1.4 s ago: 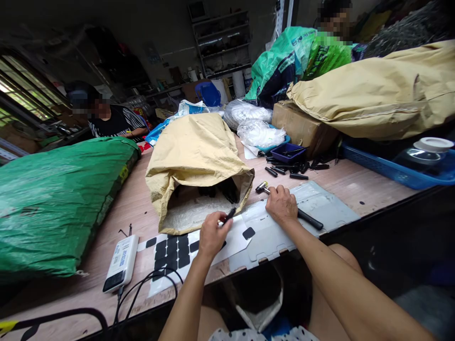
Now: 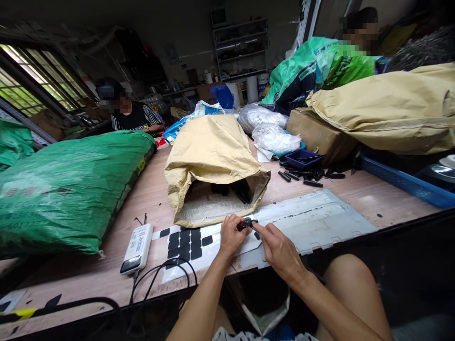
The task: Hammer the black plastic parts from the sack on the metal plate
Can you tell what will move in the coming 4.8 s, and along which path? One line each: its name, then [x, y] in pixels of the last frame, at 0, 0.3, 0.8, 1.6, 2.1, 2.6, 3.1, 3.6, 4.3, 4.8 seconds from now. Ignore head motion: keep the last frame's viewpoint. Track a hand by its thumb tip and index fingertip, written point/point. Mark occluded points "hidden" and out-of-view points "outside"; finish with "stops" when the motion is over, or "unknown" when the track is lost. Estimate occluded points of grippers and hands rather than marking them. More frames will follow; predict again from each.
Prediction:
small hammer with black handle: [269, 242] [273, 241] [303, 219] [302, 215] [302, 215] [302, 215] [303, 217] [303, 216] [267, 241] [282, 230]
black plastic part: [244, 224] [245, 225] [248, 225] [283, 310] hidden hidden hidden hidden hidden hidden
left hand: [249, 228]/[248, 225] [249, 228]/[248, 225] [249, 228]/[248, 225] [283, 315]/[282, 309] unknown
right hand: [265, 234]/[254, 222] [269, 232]/[258, 219] [284, 204]/[280, 198] [282, 201]/[281, 197] [282, 202]/[281, 197] [282, 202]/[281, 197] [282, 202]/[281, 197] [284, 201]/[281, 196] [261, 232]/[252, 220] [275, 221]/[267, 210]

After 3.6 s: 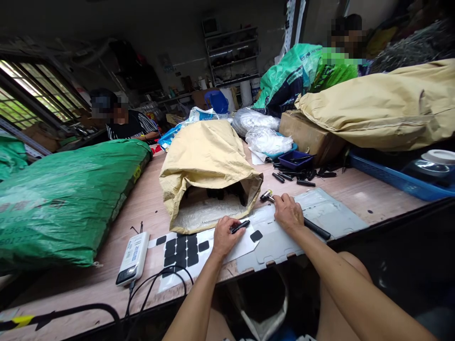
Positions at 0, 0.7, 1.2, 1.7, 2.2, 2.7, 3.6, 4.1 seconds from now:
small hammer with black handle: [296, 216] [261, 243] [276, 231] [296, 216] stops
black plastic part: [240, 226] [237, 227] [240, 227] [239, 225] [267, 282] hidden hidden hidden
black plastic part: hidden hidden hidden hidden hidden hidden [231, 204] [244, 227]
left hand: [242, 229]/[241, 226] [242, 230]/[242, 228] [242, 232]/[242, 227] [240, 226]/[241, 226] [267, 284]/[269, 281] [269, 293]/[266, 305] [233, 208]/[231, 209] [244, 232]/[243, 228]
right hand: [278, 203]/[275, 198] [256, 235]/[246, 223] [269, 223]/[261, 213] [275, 202]/[272, 196] stops

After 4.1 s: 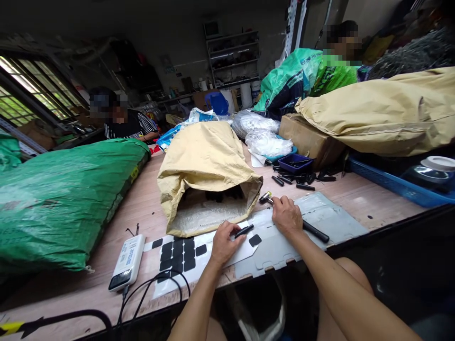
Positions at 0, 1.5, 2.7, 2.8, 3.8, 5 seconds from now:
small hammer with black handle: [296, 219] [302, 228] [300, 222] [300, 220] [300, 220] [295, 224]
black plastic part: [242, 231] [239, 225] [268, 324] hidden hidden hidden
left hand: [243, 237]/[241, 232] [232, 223]/[235, 236] [268, 318]/[264, 328] [261, 301]/[262, 324] [215, 194]/[211, 195] [244, 234]/[242, 229]
right hand: [275, 205]/[272, 200] [282, 210]/[279, 204] [280, 207]/[280, 202] [280, 207]/[279, 202] [279, 207]/[280, 203] [283, 213]/[279, 206]

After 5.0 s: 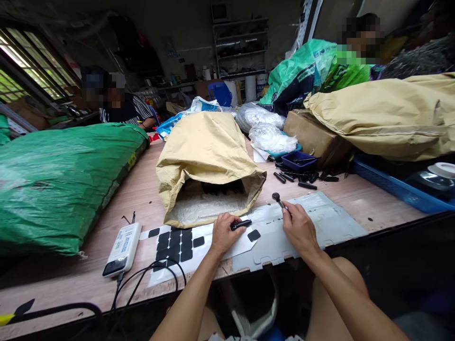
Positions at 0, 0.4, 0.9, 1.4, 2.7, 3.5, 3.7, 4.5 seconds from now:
small hammer with black handle: [296, 222] [263, 242] [273, 237] [301, 220] stops
right hand: [285, 209]/[281, 203] [256, 234]/[246, 221] [266, 229]/[258, 217] [279, 204]/[276, 198] stops

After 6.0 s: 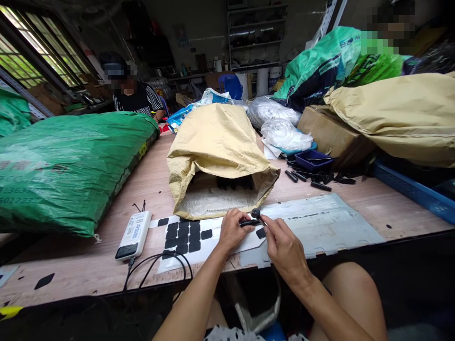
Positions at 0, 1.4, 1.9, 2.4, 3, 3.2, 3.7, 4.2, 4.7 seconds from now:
small hammer with black handle: [276, 237] [310, 217] [311, 218] [310, 217] [310, 217] [314, 218] [270, 241] [298, 226] [307, 215]
right hand: [268, 229]/[260, 216] [290, 199]/[289, 193] [290, 200]/[289, 193] [290, 199]/[289, 193] [291, 199]/[289, 193] [297, 202]/[294, 196] [264, 229]/[257, 220] [287, 216]/[282, 206] [287, 197]/[286, 192]

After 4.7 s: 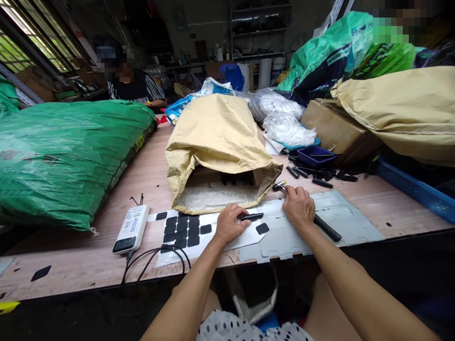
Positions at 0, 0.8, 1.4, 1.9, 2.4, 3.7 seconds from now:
small hammer with black handle: [307, 211] [308, 211] [307, 211] [308, 211] [307, 211] [280, 239]
right hand: [288, 193]/[287, 188] [288, 193]/[287, 188] [288, 194]/[287, 188] [288, 194]/[287, 188] [288, 195]/[287, 188] [272, 231]/[264, 219]

